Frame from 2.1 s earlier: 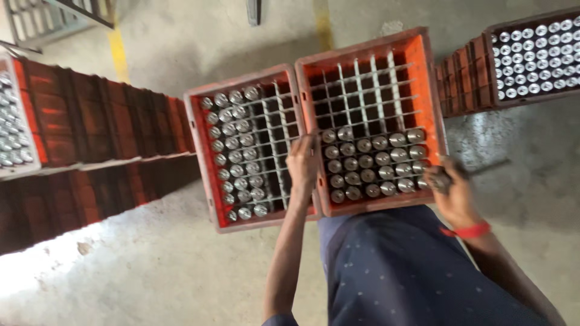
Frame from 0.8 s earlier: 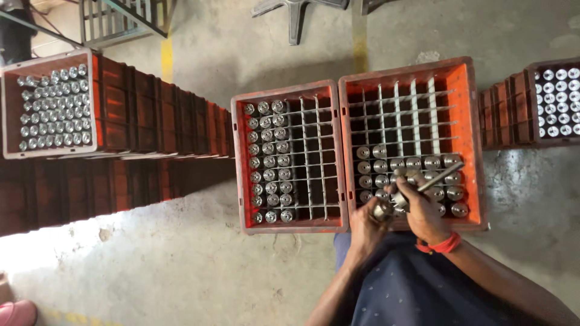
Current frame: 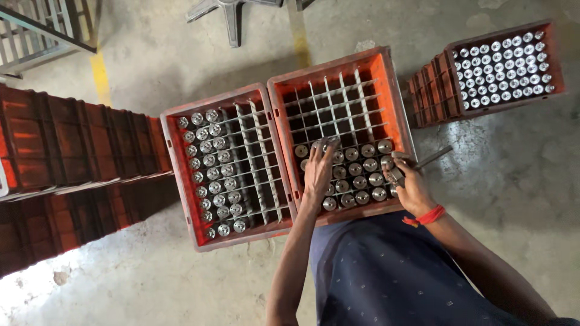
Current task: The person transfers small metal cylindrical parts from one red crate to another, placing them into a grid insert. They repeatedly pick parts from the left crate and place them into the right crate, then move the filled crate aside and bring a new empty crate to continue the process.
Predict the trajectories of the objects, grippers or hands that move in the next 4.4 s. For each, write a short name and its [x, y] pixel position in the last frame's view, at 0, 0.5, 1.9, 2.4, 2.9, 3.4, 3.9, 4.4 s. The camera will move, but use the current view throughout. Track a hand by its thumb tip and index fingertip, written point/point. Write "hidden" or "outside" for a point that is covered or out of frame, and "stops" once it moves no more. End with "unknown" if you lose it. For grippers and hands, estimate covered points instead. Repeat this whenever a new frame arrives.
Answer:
metal gauge tool with rod handle: [401, 172] [390, 190] [426, 166] [436, 188] [376, 201] [364, 185] [391, 184] [414, 166]
small metal cylinder: [236, 209] [238, 211] [348, 150] [347, 139] stops
small metal cylinder: [239, 225] [239, 225] [239, 225] [230, 230] [221, 234] [326, 207] [371, 199] [369, 177]
left hand: [323, 161]/[336, 138] [249, 215]/[231, 205] [350, 160]/[338, 142] [263, 207]/[254, 201] [233, 241]/[221, 233] [338, 213]/[323, 200] [375, 206]/[367, 192] [377, 181]/[366, 169]
right hand: [398, 158]/[394, 154] [391, 169]/[384, 178] [421, 154]/[418, 148] [441, 169]/[428, 176] [373, 187]/[366, 193] [348, 196]/[351, 175] [384, 171]/[382, 164] [411, 151]/[408, 146]

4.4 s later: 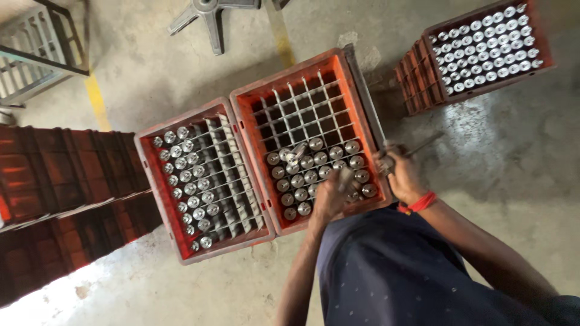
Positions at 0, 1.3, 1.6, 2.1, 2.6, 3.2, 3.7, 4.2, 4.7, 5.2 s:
metal gauge tool with rod handle: [391, 162] [347, 195] [343, 196] [343, 195] [398, 151] [358, 187] [336, 196] [338, 192] [371, 168] [356, 189]
small metal cylinder: [344, 178] [336, 134] stops
small metal cylinder: [212, 209] [213, 213] [229, 216] [337, 208] [341, 137] [346, 131] stops
small metal cylinder: [208, 197] [208, 197] [208, 197] [208, 197] [208, 197] [210, 196] [238, 202] [331, 207] [265, 146] [272, 141]
left hand: [355, 181]/[345, 169] [227, 212]/[214, 206] [244, 203]/[241, 201] [352, 214]/[341, 202] [341, 152]/[351, 127] [222, 194]/[206, 188] [264, 193]/[259, 201] [345, 213]/[334, 204] [271, 154]/[270, 135] [218, 176]/[200, 172]
right hand: [386, 147]/[383, 143] [341, 184]/[337, 192] [334, 186]/[329, 185] [329, 187]/[323, 184] [394, 135]/[390, 131] [356, 170]/[349, 179] [327, 185]/[322, 183] [326, 186]/[320, 182] [368, 155]/[366, 151] [354, 168]/[346, 178]

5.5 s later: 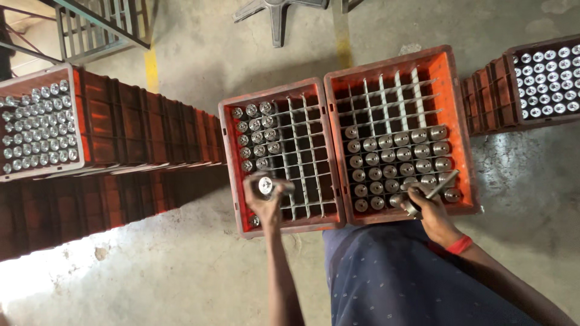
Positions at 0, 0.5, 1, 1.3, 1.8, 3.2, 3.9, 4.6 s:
metal gauge tool with rod handle: [417, 203] [396, 199] [452, 169] [436, 187] [420, 197] [457, 164] [426, 197] [398, 183]
small metal cylinder: [266, 186] [382, 212] [353, 132] [349, 116] stops
small metal cylinder: [273, 148] [273, 148] [273, 148] [273, 148] [272, 149] [350, 105] stops
small metal cylinder: [270, 135] [270, 135] [270, 135] [270, 135] [270, 135] [270, 135] [271, 135] [383, 201]
left hand: [282, 184]/[267, 178] [393, 220]/[385, 208] [353, 144]/[343, 124] [333, 128]/[339, 113] [281, 148]/[268, 141] [351, 110]/[343, 93] [281, 132]/[267, 126] [388, 204]/[382, 195]
right hand: [409, 189]/[403, 187] [383, 186]/[380, 184] [442, 168]/[442, 151] [438, 172]/[435, 170] [422, 182]/[414, 189] [456, 144]/[452, 141] [429, 181]/[420, 188] [389, 174]/[386, 171]

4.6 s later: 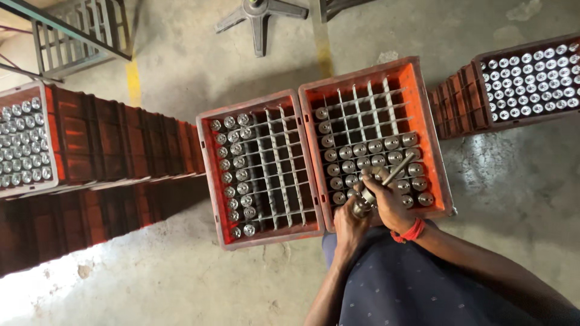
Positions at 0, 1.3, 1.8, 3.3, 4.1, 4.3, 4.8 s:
metal gauge tool with rod handle: [375, 190] [411, 202] [383, 203] [428, 203] [371, 191] [368, 195] [390, 191]
small metal cylinder: [362, 207] [316, 99] stops
small metal cylinder: [246, 132] [247, 133] [277, 171] [341, 136] stops
small metal cylinder: [243, 119] [243, 119] [243, 119] [243, 119] [328, 194] [356, 213] [381, 206]
left hand: [367, 211]/[362, 201] [254, 133]/[239, 125] [295, 167]/[287, 165] [248, 117]/[229, 109] [339, 192]/[337, 192] [367, 219]/[362, 209] [391, 218]/[385, 204]
right hand: [366, 181]/[363, 178] [418, 181]/[407, 190] [383, 190]/[376, 190] [437, 183]/[425, 187] [363, 179]/[359, 176] [357, 185]/[355, 182] [380, 179]/[374, 175]

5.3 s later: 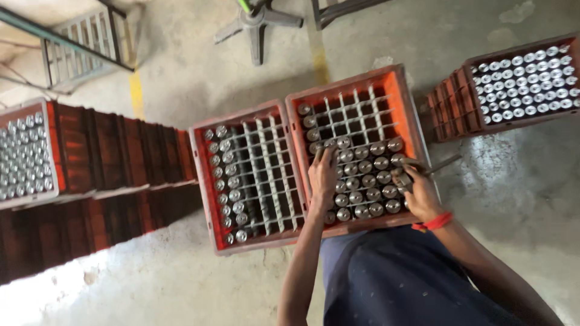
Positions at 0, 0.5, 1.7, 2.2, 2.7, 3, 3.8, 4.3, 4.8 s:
metal gauge tool with rod handle: [407, 179] [392, 192] [383, 197] [411, 187] [400, 195] [387, 202] [392, 204] [444, 183] [443, 190]
small metal cylinder: [241, 235] [247, 231] [375, 213] [358, 142] stops
small metal cylinder: [230, 238] hidden hidden hidden [234, 234] [224, 242] [383, 214] [371, 138] [371, 134]
left hand: [334, 157]/[333, 147] [254, 230]/[235, 227] [388, 226]/[383, 212] [350, 160]/[359, 141] [238, 236]/[225, 232] [236, 235]/[226, 241] [390, 220]/[382, 207] [365, 150]/[369, 127] [267, 209]/[261, 202]
right hand: [407, 161]/[403, 157] [391, 175]/[386, 186] [373, 189]/[367, 186] [407, 169]/[403, 167] [398, 174]/[393, 187] [380, 187]/[375, 198] [380, 191]/[376, 189] [444, 168]/[440, 164] [449, 169]/[438, 178]

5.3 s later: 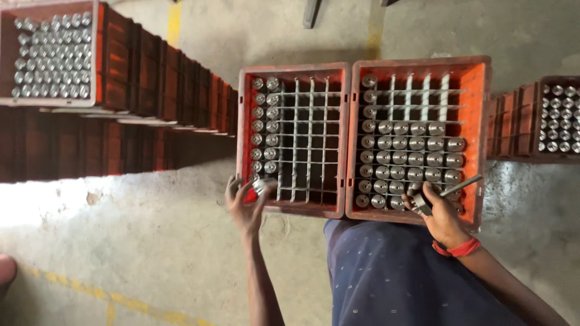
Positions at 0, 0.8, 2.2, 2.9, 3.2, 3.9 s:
metal gauge tool with rod handle: [428, 202] [437, 202] [428, 201] [406, 200] [433, 180] [459, 207]
small metal cylinder: [262, 187] [420, 214] [454, 129] stops
small metal cylinder: [255, 179] [255, 179] [249, 184] [391, 209] [399, 192] [381, 112]
left hand: [266, 190]/[254, 182] [427, 226]/[419, 213] [255, 189]/[242, 181] [402, 218]/[393, 205] [407, 205]/[401, 188] [311, 159]/[310, 151]
right hand: [427, 183]/[416, 190] [426, 188]/[421, 185] [429, 183]/[419, 188] [397, 183]/[392, 179] [432, 167]/[428, 162] [478, 191]/[464, 195]

